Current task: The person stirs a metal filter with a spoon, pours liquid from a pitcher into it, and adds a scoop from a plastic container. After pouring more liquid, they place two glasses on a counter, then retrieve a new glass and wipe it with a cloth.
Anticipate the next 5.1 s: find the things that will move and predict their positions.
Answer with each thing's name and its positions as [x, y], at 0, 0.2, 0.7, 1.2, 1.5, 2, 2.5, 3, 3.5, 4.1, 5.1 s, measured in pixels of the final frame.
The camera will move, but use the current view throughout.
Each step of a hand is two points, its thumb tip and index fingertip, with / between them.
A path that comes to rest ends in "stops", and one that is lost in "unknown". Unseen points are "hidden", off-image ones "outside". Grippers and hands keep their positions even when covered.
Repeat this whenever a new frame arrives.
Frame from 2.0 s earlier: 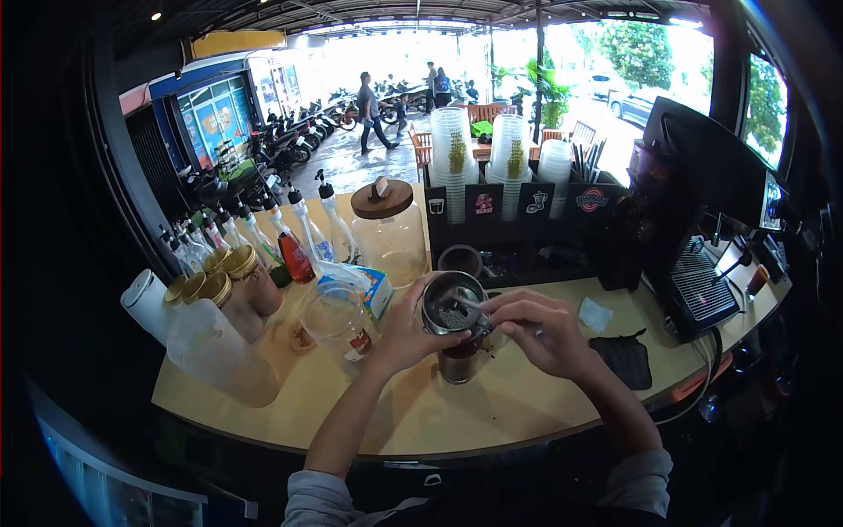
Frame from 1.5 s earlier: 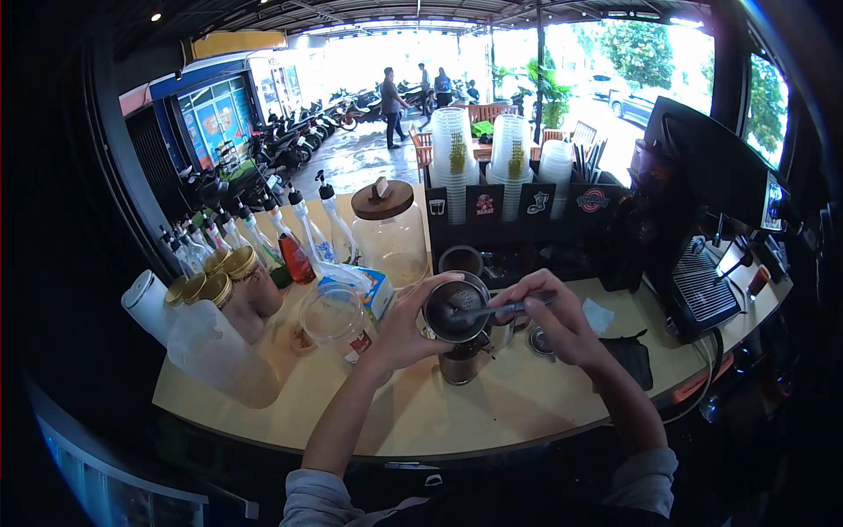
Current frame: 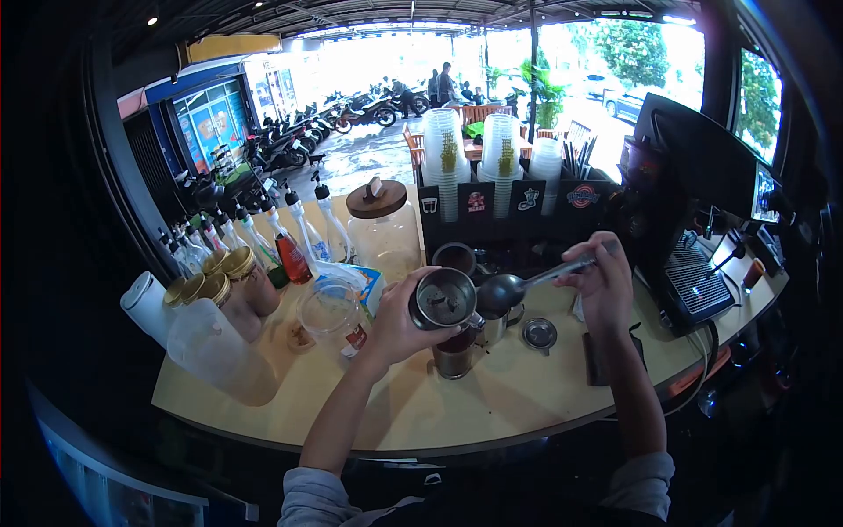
long metal spoon: [537, 279] [530, 321] [509, 368] stops
steel pitcher: [495, 324] [495, 324] [495, 324] [495, 324] [488, 310] [495, 292] [469, 242] [465, 242] [470, 251] [471, 255] [445, 241]
left hand: [458, 327]/[440, 266] [459, 323]/[433, 268] [460, 319]/[428, 273] [457, 323]/[423, 278] [461, 328]/[428, 279] [458, 327]/[428, 274] [463, 329]/[437, 275] stops
right hand: [601, 243]/[587, 240] [572, 298]/[567, 298] [535, 369]/[538, 366] [529, 308]/[528, 293] [512, 301]/[510, 304] [531, 282]/[533, 292] [529, 235]/[541, 244] [510, 236]/[534, 240] [505, 241]/[529, 242] [503, 245]/[525, 244] [482, 237]/[504, 235]

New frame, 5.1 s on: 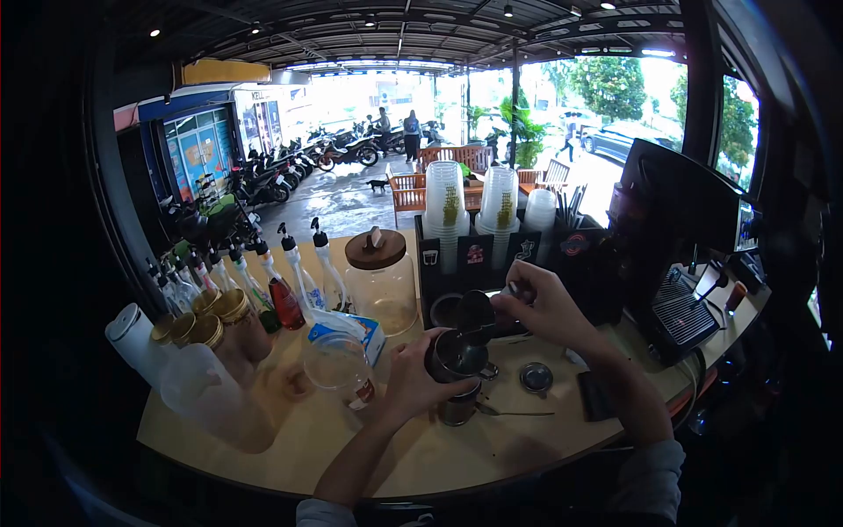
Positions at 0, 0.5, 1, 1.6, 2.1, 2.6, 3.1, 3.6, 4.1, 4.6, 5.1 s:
steel pitcher: [487, 315] [495, 317] [495, 314] [503, 313] [528, 316] [498, 359] stops
clear plastic container with red label: [345, 375] [345, 375] [345, 375] [345, 375] [345, 375] [345, 375] [345, 375] [345, 375] [355, 379] [378, 372] [380, 375]
left hand: [476, 383]/[447, 330] [476, 380]/[447, 329] [479, 382]/[452, 331] [472, 372]/[444, 326] [472, 363]/[439, 319] [474, 379]/[442, 335] [480, 389]/[448, 344] [424, 396]/[384, 355] [379, 423]/[353, 376] [381, 414]/[353, 365] [381, 415]/[351, 364]
right hand: [495, 295]/[515, 293] [504, 299]/[525, 297] [500, 297]/[525, 295] [512, 291]/[535, 291] [549, 286]/[559, 298] [513, 340]/[522, 347] [512, 347]/[518, 356] [515, 323]/[520, 309] [345, 371]/[339, 373] [376, 382]/[365, 379] [380, 391]/[376, 385]

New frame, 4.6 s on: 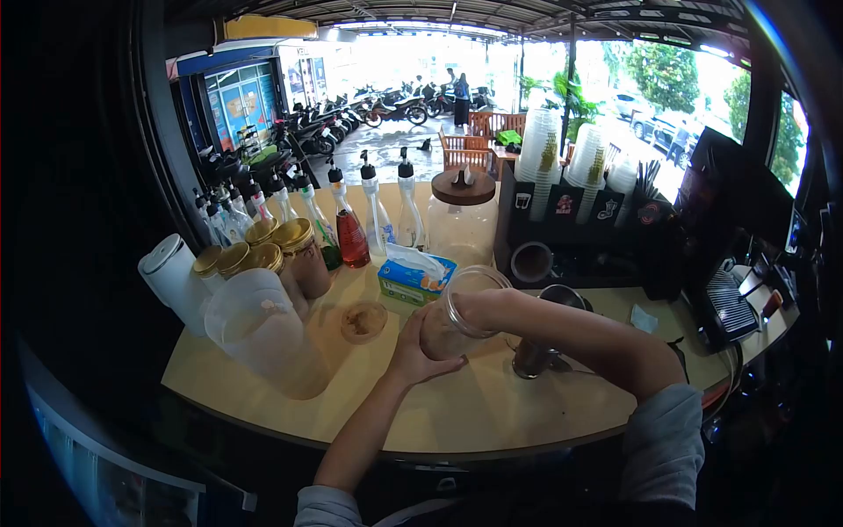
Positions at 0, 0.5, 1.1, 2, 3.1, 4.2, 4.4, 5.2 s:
clear plastic container with red label: [461, 314] [462, 316] [464, 316] [457, 311] [441, 313] [442, 310] [443, 310] [433, 313]
white plastic scoop: hidden hidden hidden [472, 300] [588, 284] [588, 314] [585, 313] hidden
left hand: [460, 360]/[436, 303] [460, 361]/[436, 302] [459, 361]/[435, 301] [460, 358]/[433, 304] [467, 360]/[450, 328] [468, 361]/[449, 326] [471, 360]/[446, 320] [444, 350]/[408, 307]
right hand: [456, 325]/[443, 321] [460, 335]/[455, 328] [473, 331]/[473, 329] [506, 290]/[488, 292] [622, 303]/[610, 289] [623, 338]/[612, 316] [624, 338]/[612, 317] [490, 273]/[476, 260]

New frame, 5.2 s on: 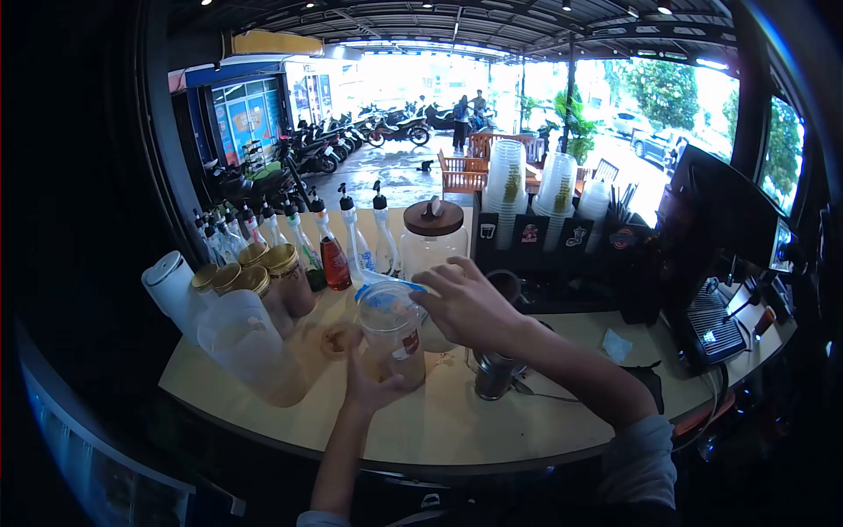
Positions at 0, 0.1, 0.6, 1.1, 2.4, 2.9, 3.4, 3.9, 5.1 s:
steel pitcher: [541, 341] [541, 341] [541, 341] [536, 346] [553, 302] [549, 303] [551, 303] hidden [549, 288]
left hand: [404, 369]/[372, 329] [381, 355]/[347, 334] [511, 366]/[500, 310] [510, 367]/[498, 323] stops
right hand: [431, 304]/[418, 292] [465, 300]/[453, 286] [563, 336]/[562, 324] [557, 336]/[552, 342] [559, 278]/[578, 278] [553, 279]/[573, 278] [555, 284]/[574, 279] unknown

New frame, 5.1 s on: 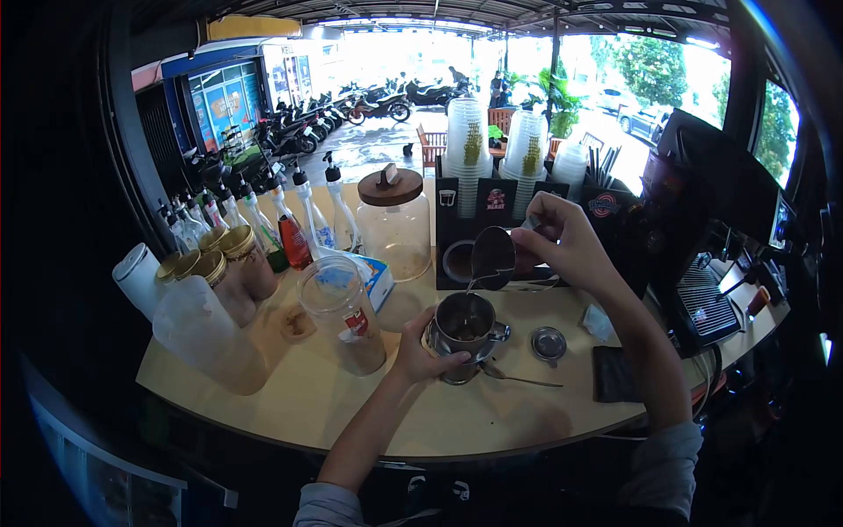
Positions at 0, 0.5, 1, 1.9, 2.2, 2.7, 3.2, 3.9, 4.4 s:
steel coffee drip filter: [465, 324] [464, 323] [464, 322] [465, 304] [464, 310] [468, 314] [468, 315] [460, 295] [463, 290]
steel pitcher: [507, 258] [520, 264] [506, 257] [501, 231] [503, 234] [508, 239] [512, 243] [533, 291] [514, 312]
left hand: [467, 353]/[455, 305] [466, 352]/[455, 304] [476, 349]/[458, 301] [476, 333]/[460, 267] [476, 341]/[462, 274] [479, 345]/[468, 277] [482, 346]/[469, 277] [472, 326]/[460, 261] [472, 321]/[463, 253]
right hand: [514, 231]/[537, 225] [528, 237]/[550, 232] [516, 233]/[539, 228] [505, 210]/[534, 208] [507, 214]/[531, 212] [509, 215]/[532, 213] [508, 218]/[531, 217] [543, 272]/[552, 281] [534, 300]/[536, 309]

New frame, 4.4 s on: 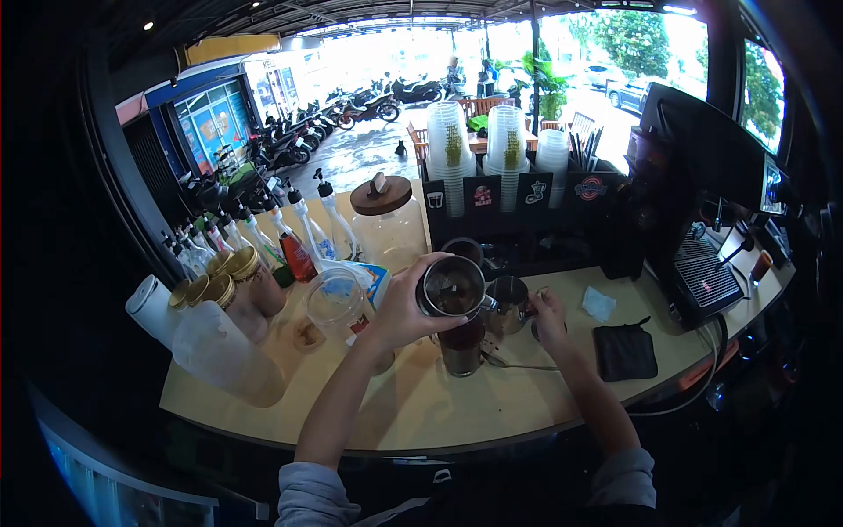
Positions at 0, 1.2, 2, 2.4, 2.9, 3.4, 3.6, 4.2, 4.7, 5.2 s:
steel coffee drip filter: [453, 289] [457, 306] [457, 307] [460, 305] stops
long metal spoon: [523, 366] [535, 310] [469, 300] [473, 307] [485, 297] [471, 301] [469, 305] [479, 301] stops
left hand: [464, 316]/[449, 254] [462, 333]/[456, 270] [459, 335]/[463, 269] [459, 333]/[465, 269] [467, 333]/[464, 266] [473, 322]/[457, 262] stops
right hand: [530, 288]/[533, 297] [567, 331]/[555, 309] [509, 313]/[484, 292] [509, 308]/[487, 303] [528, 292]/[516, 279] [506, 330]/[502, 314] [503, 339]/[489, 319] [501, 356]/[491, 336] [493, 351]/[481, 333] [496, 351]/[488, 331]

